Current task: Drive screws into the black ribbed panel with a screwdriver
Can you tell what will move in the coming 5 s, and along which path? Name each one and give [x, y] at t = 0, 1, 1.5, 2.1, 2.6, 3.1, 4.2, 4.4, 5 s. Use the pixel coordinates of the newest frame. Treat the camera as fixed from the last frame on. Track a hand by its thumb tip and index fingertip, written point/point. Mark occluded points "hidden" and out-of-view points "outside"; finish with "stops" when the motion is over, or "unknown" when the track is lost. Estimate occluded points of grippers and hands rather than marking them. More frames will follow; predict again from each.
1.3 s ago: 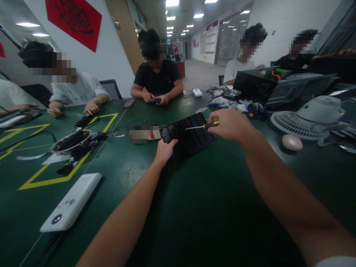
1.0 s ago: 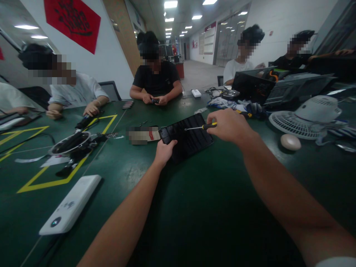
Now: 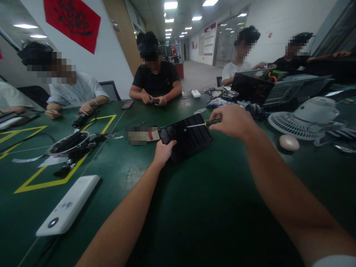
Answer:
yellow and black screwdriver: [208, 123] [206, 124] [208, 123] [206, 125] [208, 132] [221, 138] [218, 155] [213, 155] [194, 191]
right hand: [212, 126]/[211, 122] [213, 125]/[207, 122] [213, 126]/[210, 122] [209, 127]/[208, 125] [211, 134]/[213, 137] [215, 142]/[216, 144] [200, 156]/[200, 165] [196, 165]/[202, 169] [186, 186]/[199, 189]

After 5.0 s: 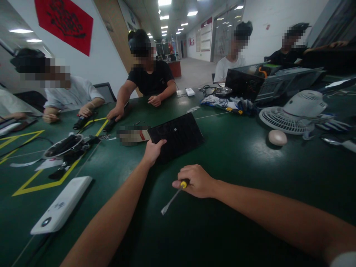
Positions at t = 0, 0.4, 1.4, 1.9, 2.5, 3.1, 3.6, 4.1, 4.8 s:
yellow and black screwdriver: [180, 189] [175, 207] [188, 199] [187, 114] [198, 121] [191, 124] [191, 124] [191, 126] [190, 127]
right hand: [171, 185]/[185, 187] [169, 205]/[184, 197] [179, 197]/[193, 200] [193, 129]/[193, 120] [204, 124]/[200, 121] [196, 125]/[191, 123] [196, 125]/[190, 123] [194, 126]/[191, 123] [194, 127]/[190, 125]

